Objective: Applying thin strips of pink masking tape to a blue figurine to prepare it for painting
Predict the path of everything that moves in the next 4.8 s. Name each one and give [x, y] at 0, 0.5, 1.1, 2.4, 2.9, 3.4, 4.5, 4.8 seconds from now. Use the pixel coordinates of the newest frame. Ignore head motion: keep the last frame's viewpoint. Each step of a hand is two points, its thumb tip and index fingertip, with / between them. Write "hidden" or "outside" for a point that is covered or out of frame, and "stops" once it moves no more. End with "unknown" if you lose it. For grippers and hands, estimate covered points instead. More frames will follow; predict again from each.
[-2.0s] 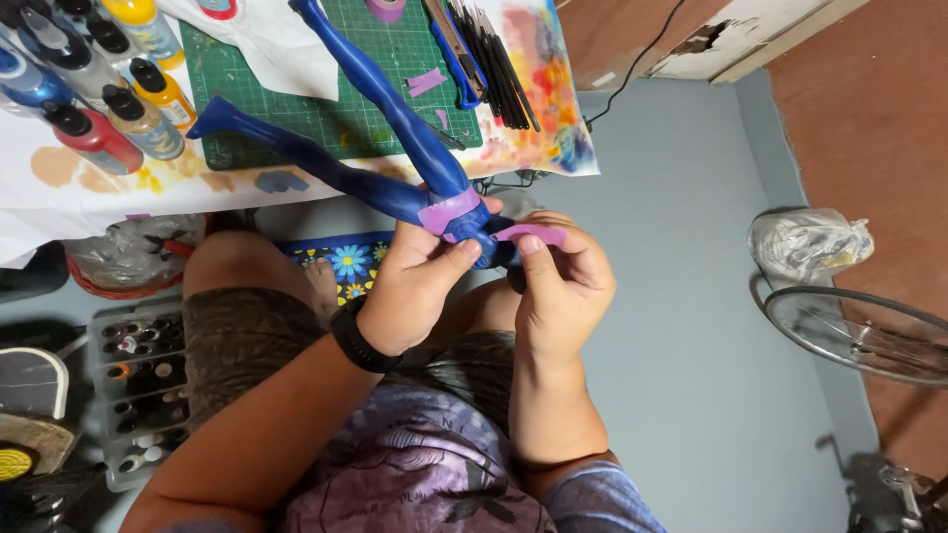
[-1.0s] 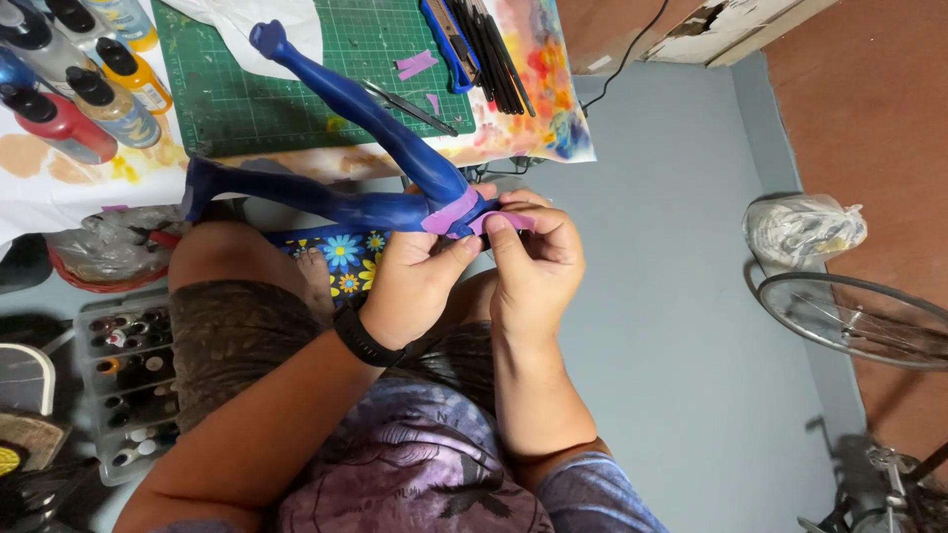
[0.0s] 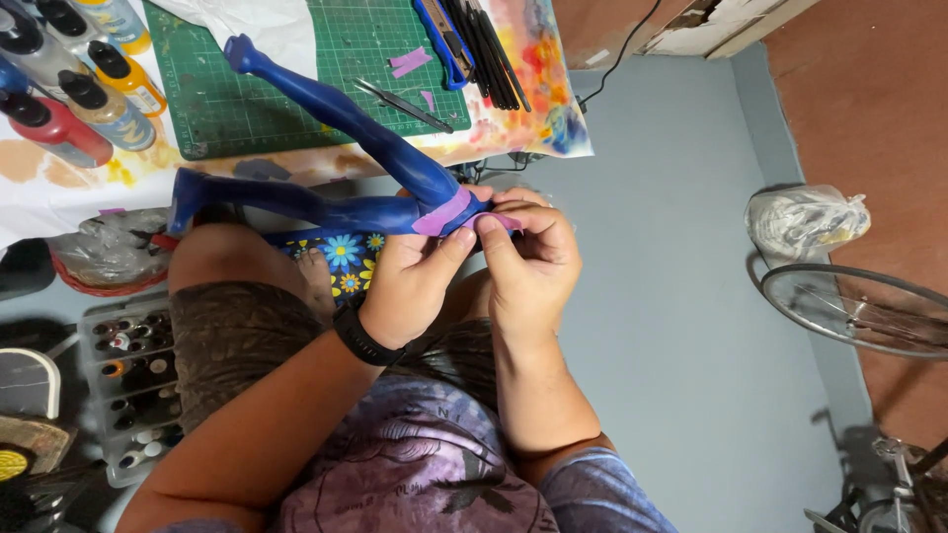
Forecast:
blue figurine: [425, 201] [418, 203] [402, 211] [404, 234] [399, 221] [397, 206] [417, 194] [418, 193]
strip of pink masking tape: [495, 219] [489, 223] [474, 233] [478, 245] [475, 234] [468, 244] [478, 249] [475, 247]
left hand: [473, 227]/[482, 187] [471, 228]/[483, 191] [461, 230]/[462, 190] [459, 255]/[458, 230] [466, 249]/[445, 205] [449, 251]/[447, 201] [462, 248]/[448, 193] [459, 245]/[447, 189]
right hand: [480, 216]/[497, 226] [473, 220]/[493, 229] [462, 229]/[481, 235] [464, 239]/[478, 248] [465, 231]/[475, 237] [469, 240]/[478, 238] stops

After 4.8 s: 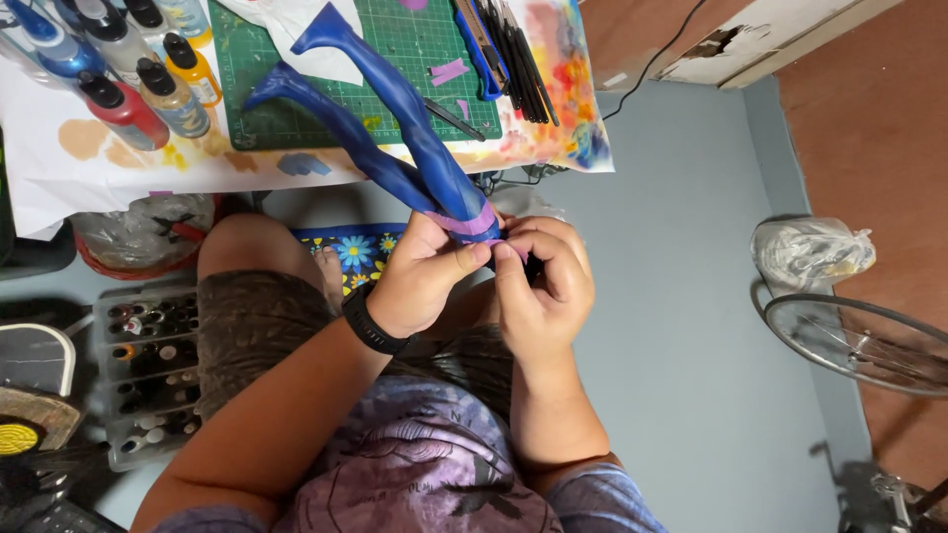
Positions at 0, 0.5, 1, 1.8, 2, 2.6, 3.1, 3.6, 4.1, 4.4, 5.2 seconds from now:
blue figurine: [450, 195] [447, 196] [443, 200] [452, 196] [451, 198] [448, 205] [462, 198] [470, 186] [483, 198] stops
left hand: [487, 248]/[479, 193] [483, 247]/[477, 193] [485, 245]/[481, 210] [482, 242]/[473, 209] [478, 245]/[476, 213] [477, 251]/[473, 215] [499, 258]/[492, 194] [488, 237]/[496, 166] [493, 249]/[510, 183] [496, 253]/[512, 183] [486, 243]/[506, 195]
right hand: [502, 241]/[508, 247] [501, 236]/[507, 247] [498, 233]/[503, 243] [504, 247]/[507, 247] [501, 248]/[504, 247] [497, 245]/[496, 246] [510, 249]/[512, 242] [508, 251]/[532, 236] [514, 252]/[519, 253] [517, 251]/[520, 255] [494, 246]/[508, 238]

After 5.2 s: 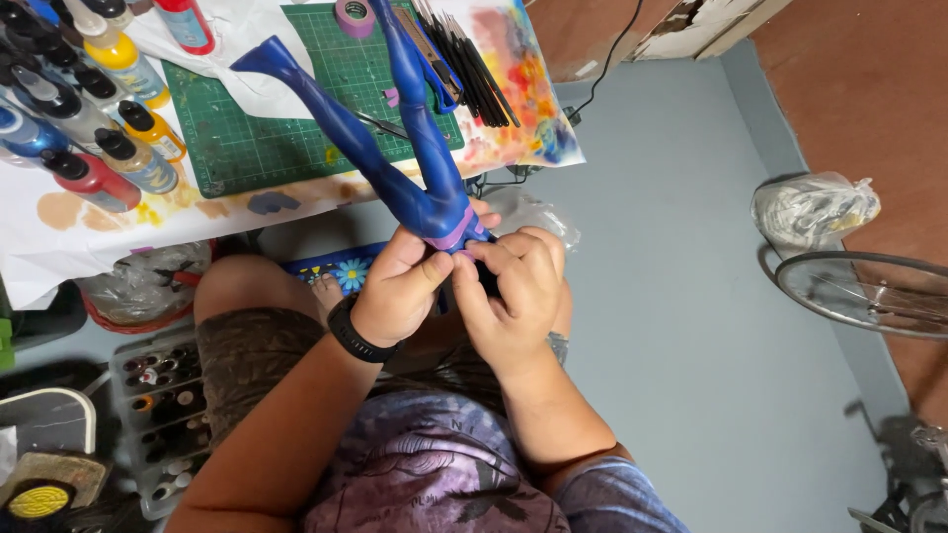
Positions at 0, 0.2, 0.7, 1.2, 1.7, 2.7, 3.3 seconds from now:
left hand: [452, 254]/[466, 204] [447, 250]/[465, 204] [453, 262]/[470, 215] [457, 268]/[478, 226] [458, 270]/[478, 225] [449, 253]/[463, 199] [444, 236]/[472, 198]
right hand: [460, 255]/[472, 247] [458, 259]/[479, 240] [467, 255]/[472, 263] [470, 262]/[474, 269] [472, 263]/[475, 272] [477, 245]/[500, 245] [470, 269]/[457, 246]

